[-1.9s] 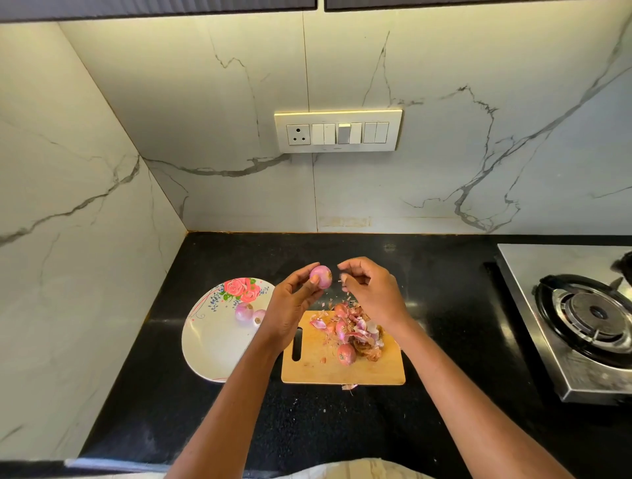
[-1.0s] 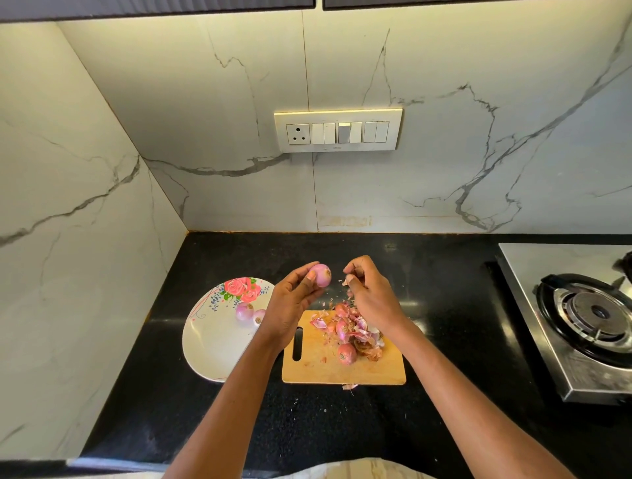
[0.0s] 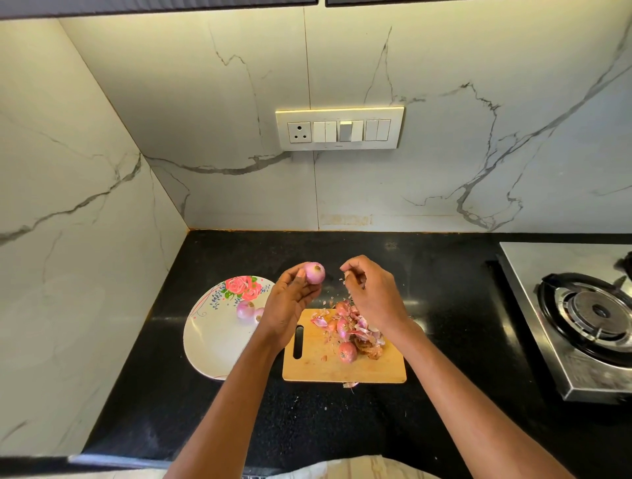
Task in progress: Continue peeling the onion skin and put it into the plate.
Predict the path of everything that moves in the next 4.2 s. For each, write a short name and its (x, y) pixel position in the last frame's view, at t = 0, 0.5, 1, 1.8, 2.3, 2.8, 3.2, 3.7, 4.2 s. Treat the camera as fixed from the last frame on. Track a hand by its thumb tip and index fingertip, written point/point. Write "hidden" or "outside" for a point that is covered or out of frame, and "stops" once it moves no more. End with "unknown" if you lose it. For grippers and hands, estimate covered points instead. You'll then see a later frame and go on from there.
peeled purple onion: (314, 273) (316, 276) (320, 280) (314, 287) (319, 293) (315, 287) (319, 282) (314, 282) (313, 283)
left hand: (304, 275)/(311, 267) (304, 276)/(315, 271) (313, 273)/(323, 272) (303, 283)/(313, 279) (306, 287)/(316, 288) (305, 282)/(314, 277) (308, 277)/(318, 272) (303, 278)/(309, 271) (301, 278)/(306, 274)
right hand: (348, 275)/(343, 269) (337, 281)/(332, 268) (331, 285)/(329, 276) (344, 296)/(332, 279) (317, 308)/(321, 285) (317, 300)/(316, 275) (324, 295)/(324, 280) (339, 285)/(336, 278) (342, 296)/(335, 293)

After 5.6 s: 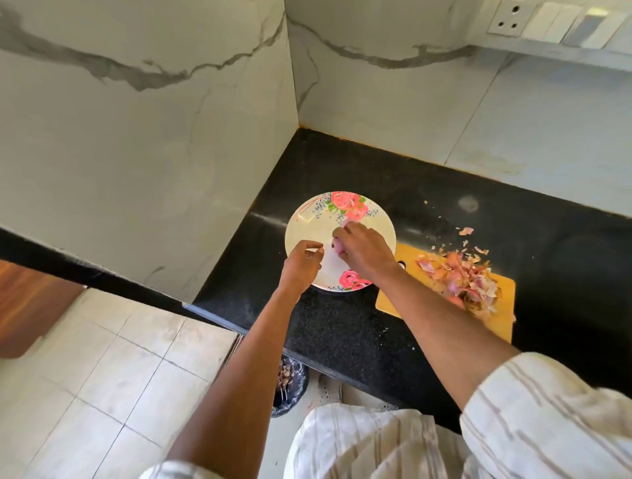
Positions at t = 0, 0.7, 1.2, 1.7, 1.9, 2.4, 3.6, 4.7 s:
reddish onion: (455, 302) (455, 302) (447, 309) (455, 292) (468, 267) (474, 252) (471, 232) (480, 234)
left hand: (320, 248)/(319, 245) (388, 246)/(391, 243) (449, 297)/(452, 293) (469, 295)/(458, 284) (487, 269)/(475, 264) (494, 253)/(487, 247) (491, 238)/(479, 222) (493, 232)/(480, 223)
right hand: (339, 250)/(336, 237) (427, 254)/(428, 243) (449, 316)/(450, 293) (451, 305)/(468, 277) (491, 274)/(495, 257) (500, 257)/(498, 252) (514, 244)/(506, 242) (491, 248)/(503, 234)

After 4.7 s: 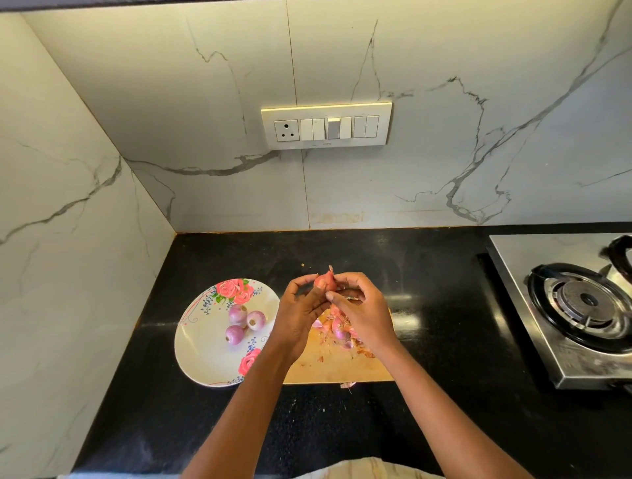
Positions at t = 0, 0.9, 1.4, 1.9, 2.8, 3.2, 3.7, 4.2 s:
reddish onion: (325, 283) (330, 287) (323, 294) (328, 301) (326, 300) (323, 294) (327, 291) (332, 288)
left hand: (324, 282)/(320, 275) (333, 283)/(334, 272) (329, 293)/(323, 281) (334, 300)/(332, 289) (333, 303)/(329, 286) (327, 295)/(323, 283) (325, 290)/(329, 282) (327, 287)/(336, 278)
right hand: (329, 295)/(335, 280) (343, 281)/(341, 280) (345, 306)/(342, 305) (340, 299)/(337, 296) (340, 297)/(336, 295) (336, 304)/(334, 294) (339, 285)/(338, 284) (348, 278)/(340, 280)

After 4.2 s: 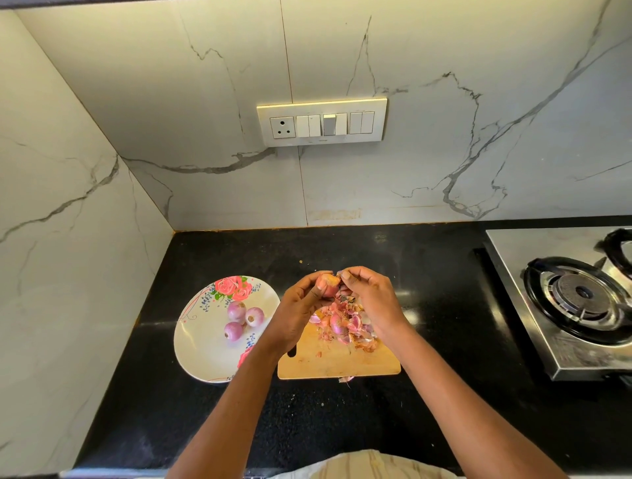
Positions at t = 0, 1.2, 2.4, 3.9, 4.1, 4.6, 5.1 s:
reddish onion: (329, 284) (315, 281) (313, 279) (314, 281) (304, 281) (310, 288) (325, 281)
curved piece of red onion skin: hidden hidden hidden hidden (340, 274) (324, 352) (324, 352)
left hand: (323, 283)/(333, 274) (321, 283)/(317, 268) (316, 278)/(312, 266) (316, 282)/(311, 271) (302, 284)/(300, 271) (306, 285)/(309, 275) (327, 287)/(324, 272)
right hand: (345, 274)/(336, 276) (324, 288)/(329, 278) (325, 284)/(334, 276) (324, 284)/(329, 277) (346, 273)/(343, 269) (324, 288)/(322, 272) (331, 274)/(328, 274)

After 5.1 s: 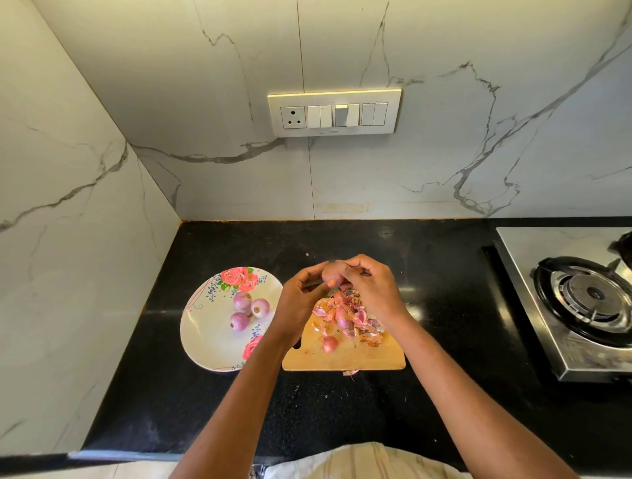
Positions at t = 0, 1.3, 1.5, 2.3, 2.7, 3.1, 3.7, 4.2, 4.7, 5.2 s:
left hand: (335, 279)/(332, 264) (320, 270)/(326, 261) (327, 273)/(332, 263) (323, 273)/(334, 267) (312, 268)/(323, 261) (316, 268)/(325, 264) (320, 269)/(328, 259) (316, 269)/(323, 257) (331, 275)/(327, 257) (330, 274)/(332, 260)
right hand: (339, 266)/(336, 266) (331, 289)/(331, 269) (330, 292)/(333, 274) (332, 289)/(336, 276) (332, 282)/(339, 278) (335, 288)/(331, 282) (326, 281)/(328, 262) (349, 278)/(346, 272) (337, 264)/(334, 259) (341, 266)/(339, 260)

